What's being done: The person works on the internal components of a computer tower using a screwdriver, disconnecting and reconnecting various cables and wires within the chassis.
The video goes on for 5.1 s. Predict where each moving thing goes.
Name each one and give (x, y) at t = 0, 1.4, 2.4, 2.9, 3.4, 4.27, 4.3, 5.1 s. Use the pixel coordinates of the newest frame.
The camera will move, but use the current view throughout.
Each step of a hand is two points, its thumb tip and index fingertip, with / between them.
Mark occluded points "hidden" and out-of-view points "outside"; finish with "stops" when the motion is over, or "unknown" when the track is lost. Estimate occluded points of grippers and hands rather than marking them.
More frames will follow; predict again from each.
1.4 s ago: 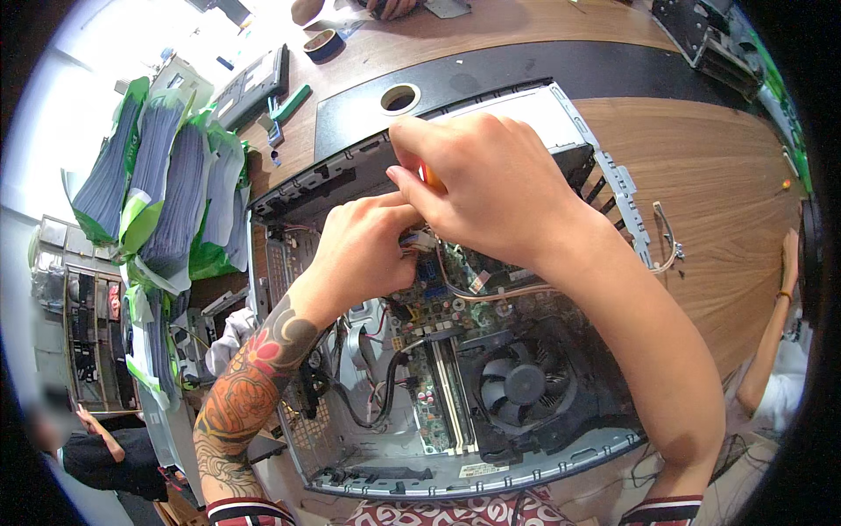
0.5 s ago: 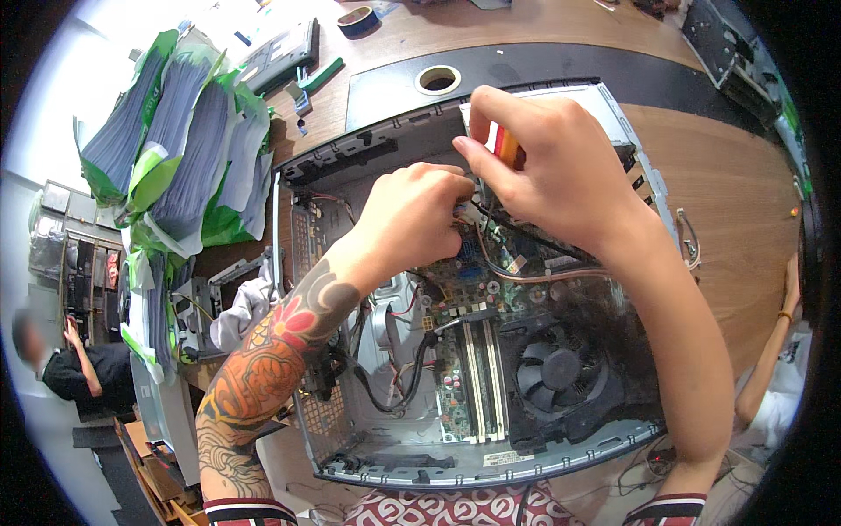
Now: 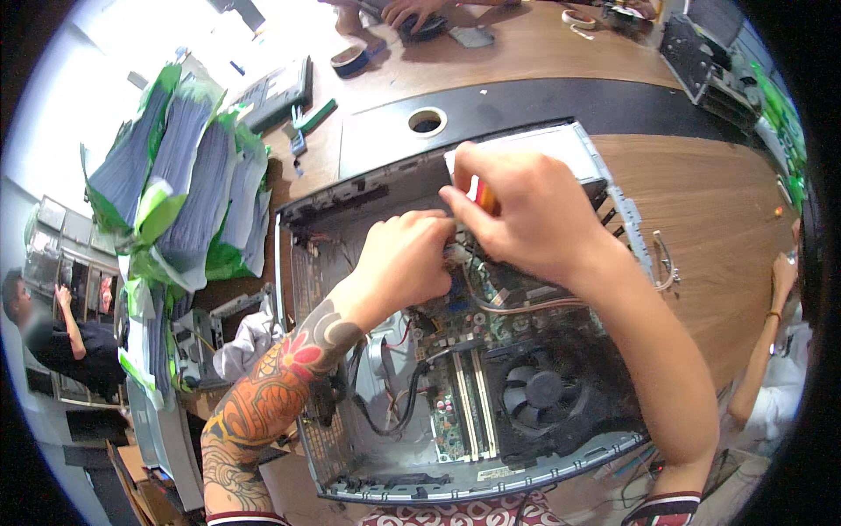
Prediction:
red and yellow screwdriver: (485, 199) (462, 204) (469, 200) (495, 197) (506, 177) (473, 230) (473, 231) (480, 231)
multicolored power cable with white connector: (455, 252) (415, 247) (395, 282) (382, 292) (387, 280) (393, 247) (392, 245) (388, 285)
left hand: (432, 271)/(436, 252) (428, 272)/(430, 220) (406, 309)/(417, 274) (391, 320)/(391, 289) (388, 297)/(391, 270) (396, 269)/(391, 239) (396, 262)/(391, 231) (381, 316)/(390, 288)
right hand: (455, 199)/(469, 183) (444, 201)/(459, 186) (449, 200)/(464, 187) (461, 196)/(483, 190) (461, 166)/(484, 168) (432, 222)/(450, 217) (431, 227)/(448, 221) (433, 231)/(454, 223)

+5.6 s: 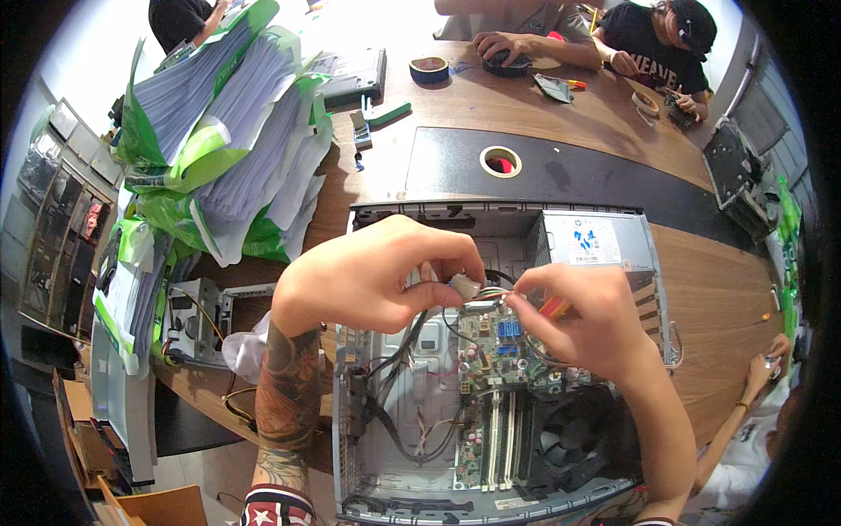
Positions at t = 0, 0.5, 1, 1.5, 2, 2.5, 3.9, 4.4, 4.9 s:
red and yellow screwdriver: (555, 308) (545, 288) (536, 290) (563, 292) (552, 298) (557, 303) (588, 297) (572, 311) (576, 302)
multicolored power cable with white connector: (467, 287) (477, 323) (470, 336) (465, 350) (472, 354) (479, 359) (499, 359) (498, 357) (493, 363)
left hand: (450, 307)/(473, 278) (460, 342)/(478, 334) (444, 378)/(463, 360) (400, 387)/(467, 354) (429, 381)/(456, 371) (431, 384)/(458, 380) (462, 390)/(466, 384) (459, 386)/(457, 381) (453, 388)/(481, 365)
right hand: (512, 305)/(528, 295) (514, 277)/(528, 268) (519, 275)/(533, 273) (528, 277)/(550, 281) (520, 282)/(542, 287) (523, 290)/(544, 292) (547, 286)/(563, 285) (535, 297)/(549, 298) (534, 288)/(552, 291)

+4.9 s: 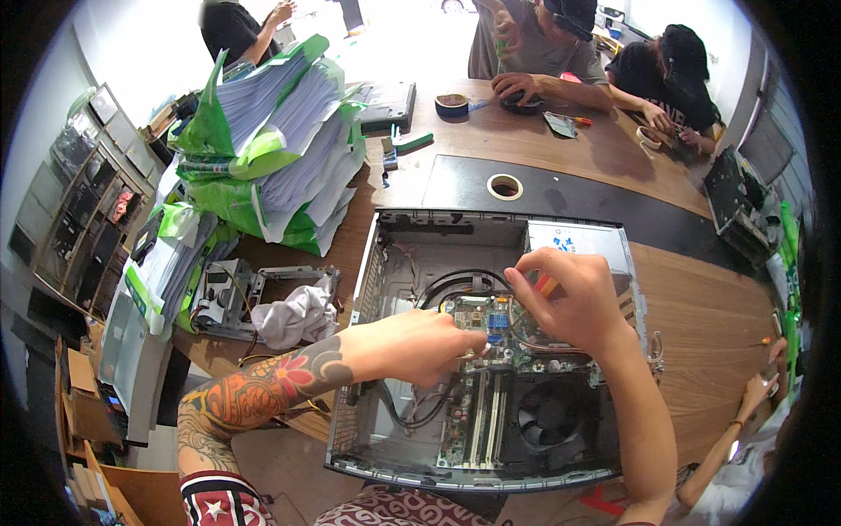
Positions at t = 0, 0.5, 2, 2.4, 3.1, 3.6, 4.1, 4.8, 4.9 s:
red and yellow screwdriver: (545, 287) (530, 291) (546, 268) hidden hidden hidden hidden hidden hidden
multicolored power cable with white connector: (481, 350) hidden (483, 331) (481, 324) (480, 323) (478, 350) (476, 380) (482, 376) (482, 376)
black-sleeved power cable with yellow wires: (445, 305) hidden hidden hidden hidden hidden hidden hidden (469, 304)
left hand: (444, 368)/(470, 351) (448, 353)/(462, 343) (476, 342)/(480, 328) (472, 328)/(478, 318) (478, 321)/(490, 314) (474, 323)/(490, 313) (464, 366)/(470, 371) (433, 353)/(455, 342) (431, 347)/(452, 337)
right hand: (510, 274)/(525, 276) (500, 279)/(523, 282) (521, 253)/(539, 257) (506, 260)/(518, 261) (500, 266)/(504, 257) (502, 261)/(509, 254) (512, 265)/(512, 257) stops

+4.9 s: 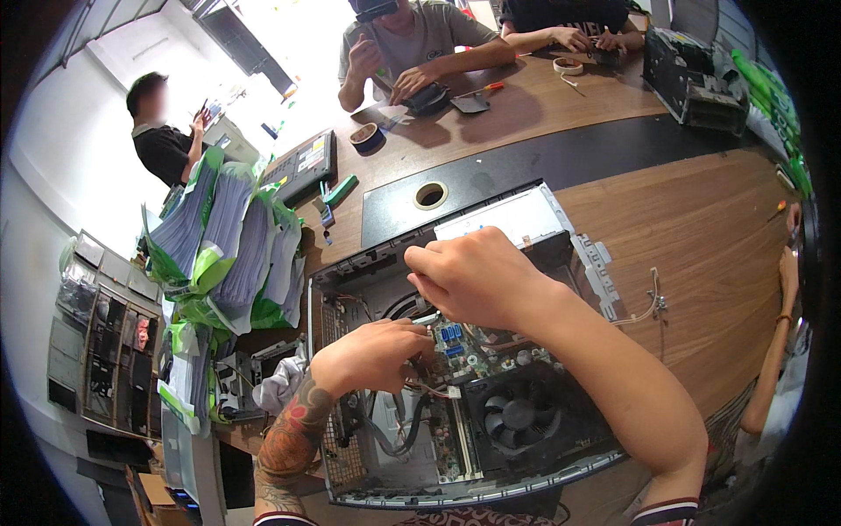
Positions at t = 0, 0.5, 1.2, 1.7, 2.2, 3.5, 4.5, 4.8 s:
black-sleeved power cable with yellow wires: (423, 326) (423, 340) (427, 315) (445, 310) (455, 305) (452, 308) (438, 309) (438, 309)
left hand: (404, 376)/(423, 360) (416, 353)/(424, 341) (428, 322)/(437, 312) (428, 312)/(432, 304) (433, 310)/(439, 301) (439, 299)/(460, 287) (427, 350)/(421, 342) (431, 393)/(426, 381)
right hand: (423, 278)/(428, 271) (419, 279)/(435, 273) (428, 280)/(438, 272) (428, 279)/(445, 270) (426, 270)/(441, 258) (432, 281)/(440, 276) (436, 271)/(447, 261) (430, 274)/(448, 265)

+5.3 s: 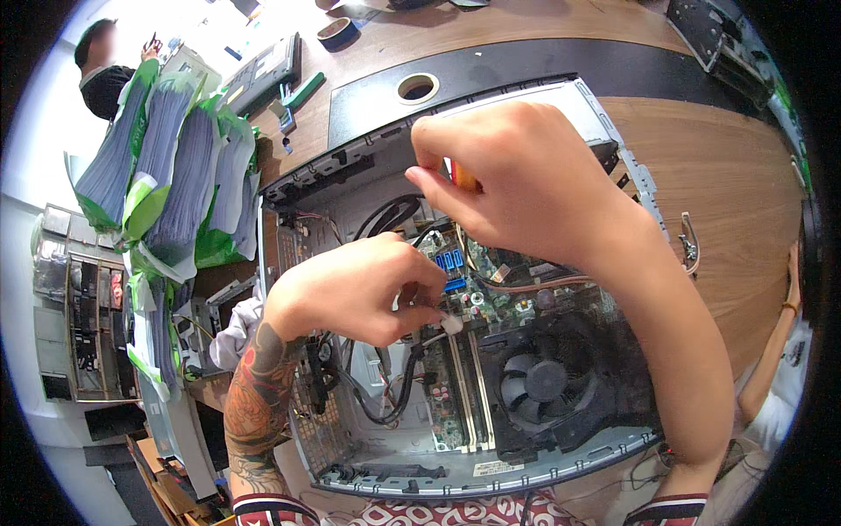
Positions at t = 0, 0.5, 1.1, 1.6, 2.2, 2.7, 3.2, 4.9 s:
red and yellow screwdriver: (461, 178) (454, 179) (459, 181) (479, 180) (455, 180) (439, 187) hidden (445, 175)
multicolored power cable with white connector: (447, 322) (426, 281) (430, 283) (451, 256) (415, 261) (435, 271) hidden hidden
left hand: (419, 323)/(416, 315) (408, 295)/(397, 286) (422, 299)/(426, 282) (427, 275)/(442, 263) (397, 261)/(400, 255) (422, 277)/(433, 267) (423, 268)/(442, 260) (430, 273)/(440, 253)

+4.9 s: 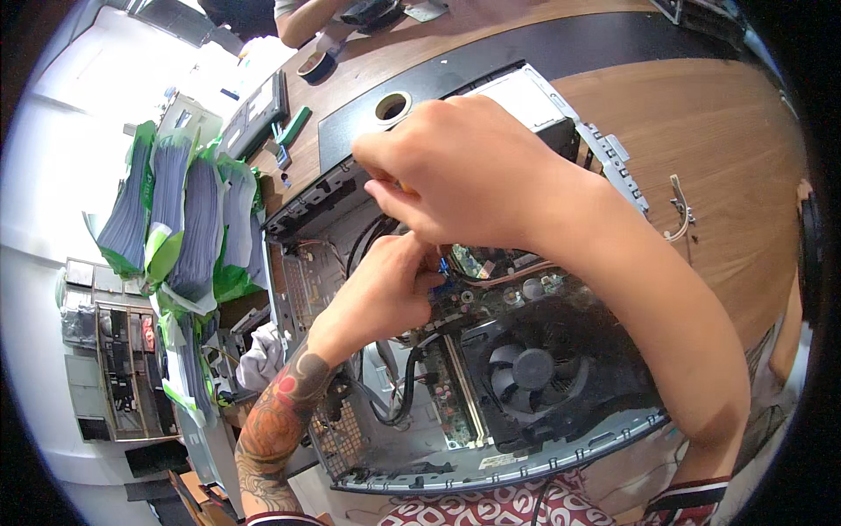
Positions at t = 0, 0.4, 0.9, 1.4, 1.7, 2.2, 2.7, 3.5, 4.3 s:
red and yellow screwdriver: (405, 188) (414, 188) (418, 190) (423, 192) (438, 180) (450, 177) (444, 175) (427, 197) hidden
multicolored power cable with white connector: hidden hidden hidden (431, 268) hidden hidden hidden (423, 295) (423, 295)
thin red and white wire: (393, 397) (393, 397) (393, 397) (393, 397) (393, 397) (393, 397) (393, 397) (391, 380) (379, 381)
left hand: (422, 280)/(428, 260) (427, 281)/(438, 263) (428, 285)/(451, 249) (426, 257)/(431, 241) (440, 280)/(435, 267) (450, 281)/(450, 265) (425, 276)/(416, 268) (403, 381)/(393, 372) (384, 387)/(384, 371)
right hand: (383, 189)/(402, 174) (403, 187)/(403, 178) (392, 212)/(395, 196) (390, 198)/(411, 183) (398, 193)/(423, 180) (407, 183)/(428, 171) (406, 184)/(424, 174) (384, 203)/(412, 192) (389, 210)/(396, 203)

